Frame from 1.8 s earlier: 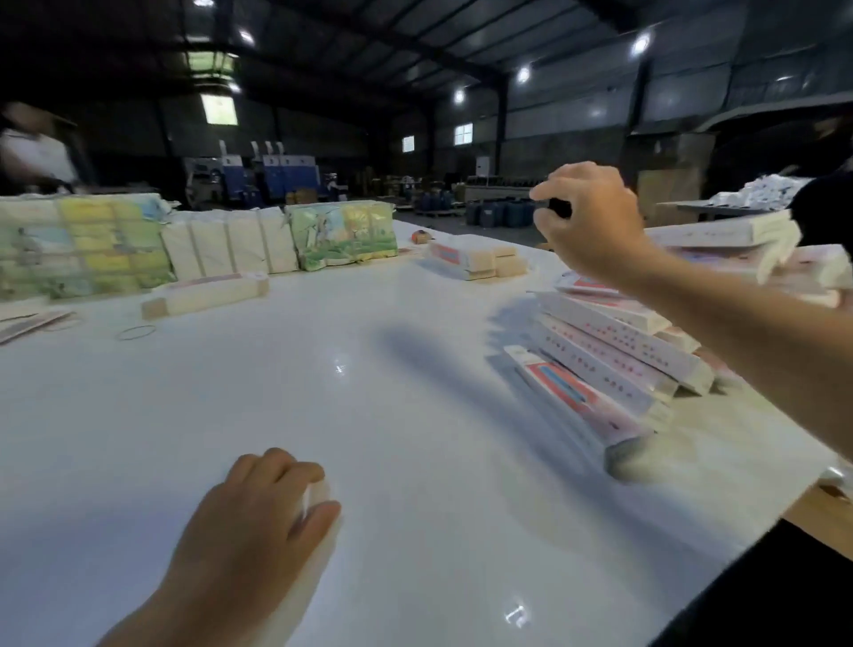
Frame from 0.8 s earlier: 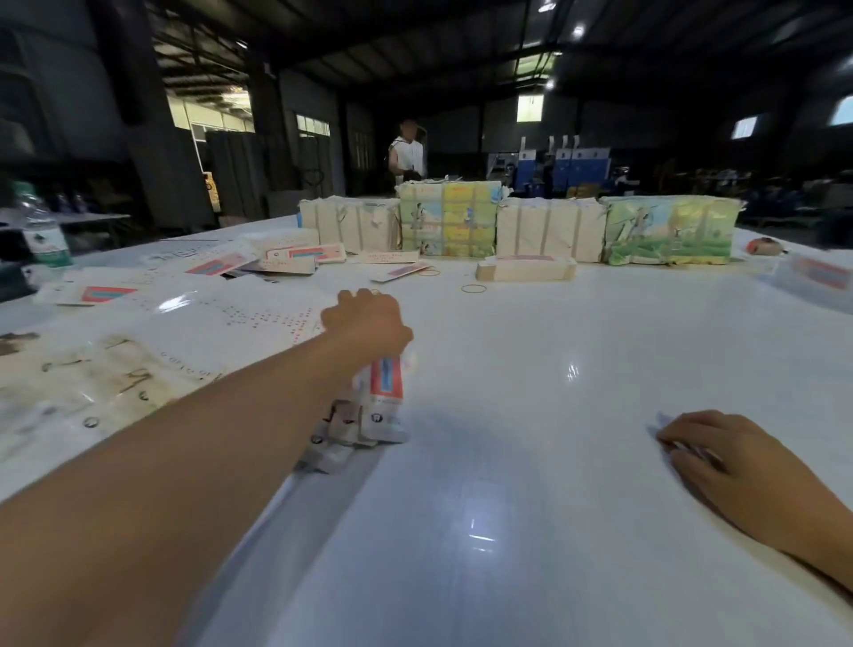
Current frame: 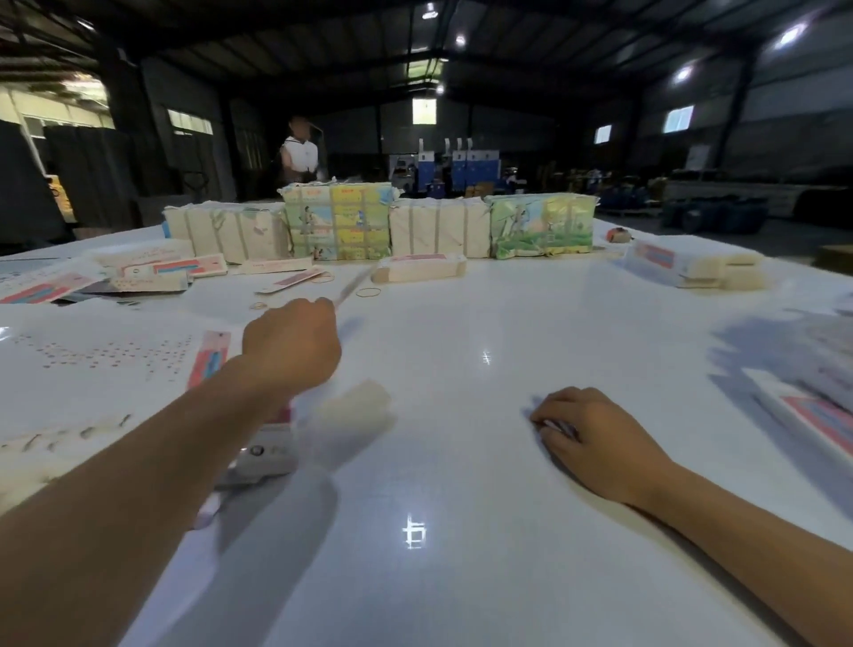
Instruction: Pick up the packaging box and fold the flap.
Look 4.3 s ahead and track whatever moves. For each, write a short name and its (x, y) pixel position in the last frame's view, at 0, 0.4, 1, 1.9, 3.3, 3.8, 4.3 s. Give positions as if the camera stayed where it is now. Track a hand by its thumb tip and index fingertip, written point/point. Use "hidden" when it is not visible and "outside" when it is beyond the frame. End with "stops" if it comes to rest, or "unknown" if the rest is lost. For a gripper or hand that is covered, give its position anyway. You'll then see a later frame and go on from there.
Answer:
white and pink toothbrush box: (317, 327) (510, 413) (487, 420) (474, 415) (469, 422) (479, 414) (479, 416)
left hand: (315, 332)/(321, 315) (499, 431)/(549, 373) (550, 445)/(500, 346) (538, 429)/(499, 384) (551, 426)/(488, 383) (559, 419)/(492, 383) (553, 418)/(488, 380)
right hand: (541, 425)/(525, 418) (550, 416)/(535, 416) (579, 371)/(563, 359) (551, 401)/(549, 400) (569, 388)/(552, 383) (563, 378)/(553, 369) (565, 365)/(551, 383)

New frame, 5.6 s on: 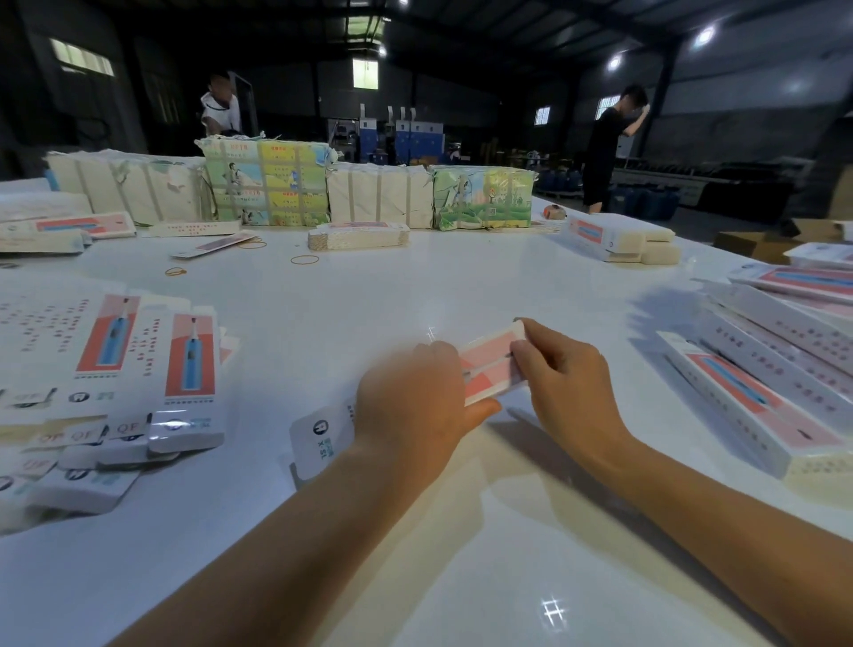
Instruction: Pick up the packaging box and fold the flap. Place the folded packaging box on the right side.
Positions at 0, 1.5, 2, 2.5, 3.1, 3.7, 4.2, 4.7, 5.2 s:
white and pink toothbrush box: (420, 390) (398, 401) outside outside stops
white and pink toothbrush box: (188, 370) (188, 370) (188, 370) (188, 370) (188, 370) (168, 384) (373, 362) (440, 414) (427, 388)
left hand: (499, 415)/(431, 390) (479, 412)/(420, 368) unknown
right hand: (524, 342)/(523, 371) (471, 419)/(454, 348) outside (820, 105)/(820, 81) (495, 403)/(483, 401) (503, 407)/(483, 406) (497, 395)/(487, 394) (527, 357)/(514, 368) (520, 355)/(506, 360)

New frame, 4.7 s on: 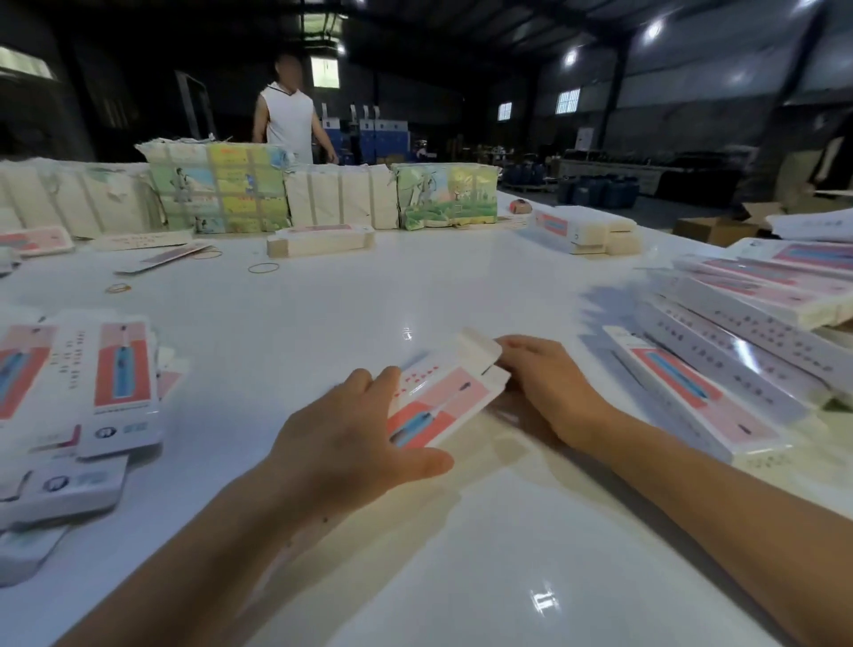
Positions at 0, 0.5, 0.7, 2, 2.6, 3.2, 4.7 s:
white and pink toothbrush box: (397, 427) (381, 399) (364, 395) (400, 408) (390, 409) (385, 409) (747, 136)
left hand: (455, 454)/(412, 367) (431, 400)/(400, 348) (411, 382)/(379, 352) (469, 424)/(432, 336) (455, 413)/(396, 376) (456, 413)/(397, 370) (434, 442)/(419, 408)
right hand: (490, 357)/(477, 369) (483, 355)/(469, 361) (505, 336)/(497, 342) (468, 353)/(461, 348) (486, 350)/(457, 361) (477, 357)/(464, 377) (789, 156)/(786, 125)

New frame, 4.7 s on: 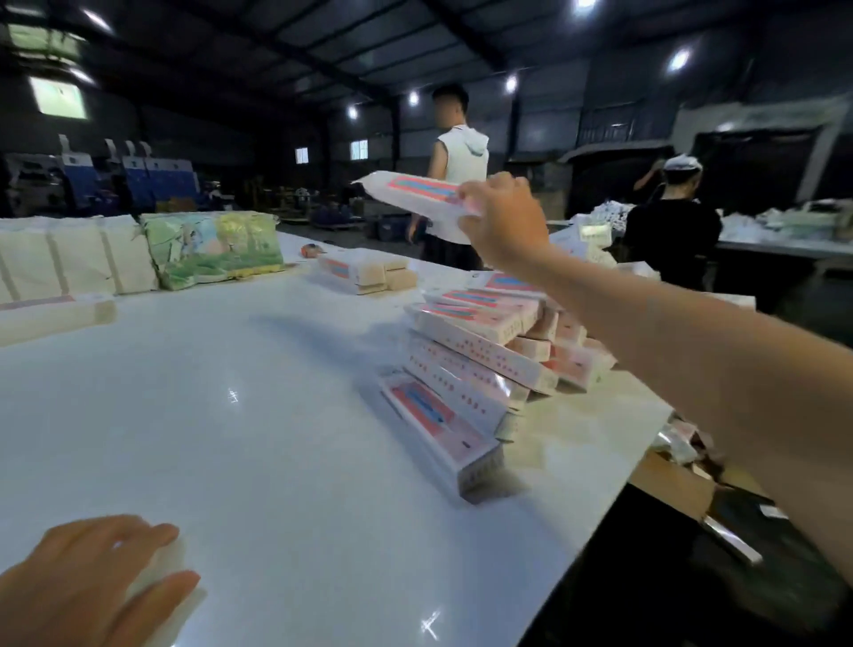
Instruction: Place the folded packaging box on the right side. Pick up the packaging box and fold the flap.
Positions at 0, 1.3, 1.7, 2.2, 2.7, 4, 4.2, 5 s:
left hand: (164, 579)/(152, 534) (52, 510)/(26, 494) outside outside outside (129, 556)/(24, 492) (121, 566)/(13, 495) (92, 604)/(71, 552)
right hand: (464, 212)/(459, 188) (211, 510)/(190, 510) (215, 519)/(186, 528) (207, 519)/(188, 519) (194, 505)/(186, 504) (203, 427)/(201, 374) (156, 500)/(138, 446) (158, 485)/(144, 391)

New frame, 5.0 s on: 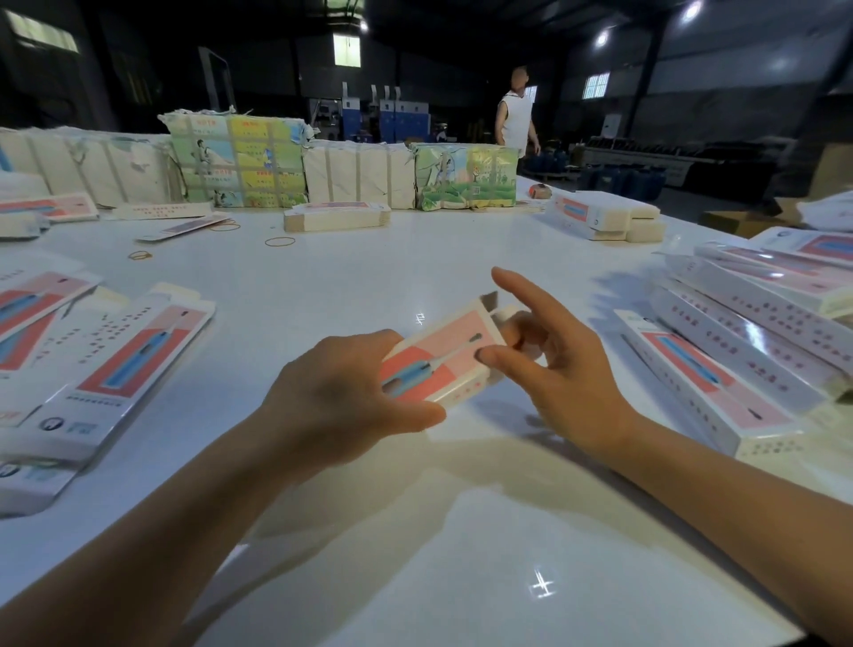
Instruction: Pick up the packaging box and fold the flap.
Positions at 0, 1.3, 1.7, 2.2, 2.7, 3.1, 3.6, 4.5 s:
left hand: (442, 408)/(416, 372) (453, 390)/(397, 372) (451, 385)/(408, 330) (466, 382)/(417, 343) (455, 392)/(397, 368) (458, 394)/(400, 363) (452, 404)/(397, 359) (450, 408)/(396, 361)
right hand: (478, 346)/(492, 269) (499, 340)/(482, 341) (486, 323)/(502, 286) (488, 330)/(485, 346) (488, 326)/(472, 322) (493, 343)/(478, 321) (499, 329)/(486, 351) (504, 356)/(493, 369)

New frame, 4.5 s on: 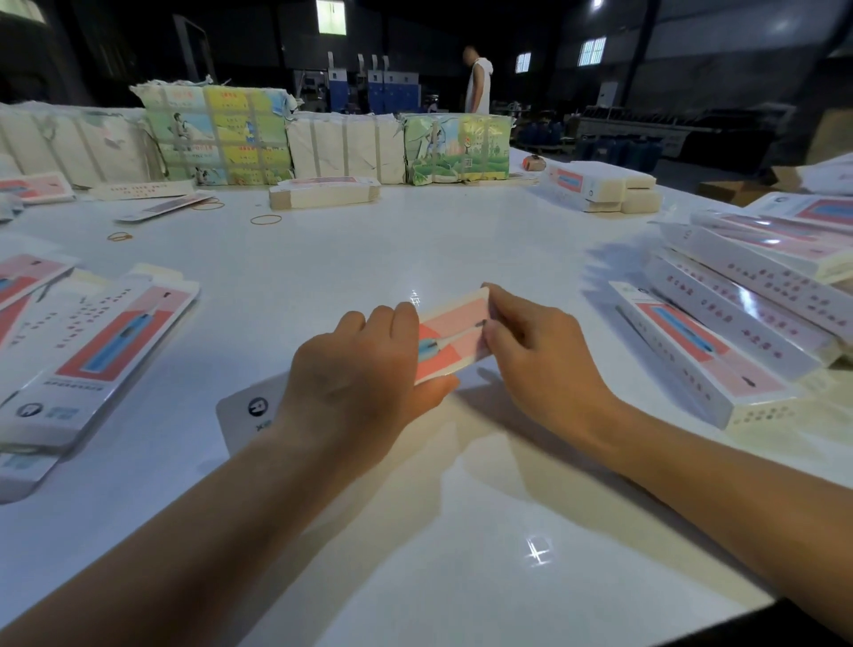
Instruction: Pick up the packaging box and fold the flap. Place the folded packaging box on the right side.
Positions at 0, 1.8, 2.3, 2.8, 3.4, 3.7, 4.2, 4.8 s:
white and pink toothbrush box: (376, 363) outside hidden hidden hidden hidden hidden hidden
white and pink toothbrush box: (100, 354) (100, 354) (100, 354) (100, 354) (100, 363) (285, 282) (393, 360) (375, 341)
right hand: (497, 326)/(485, 339) outside (579, 190)/(563, 185) (467, 379)/(451, 376) (461, 373)/(449, 375) (454, 358)/(440, 360) (501, 290)/(482, 290) (467, 303)/(459, 297)

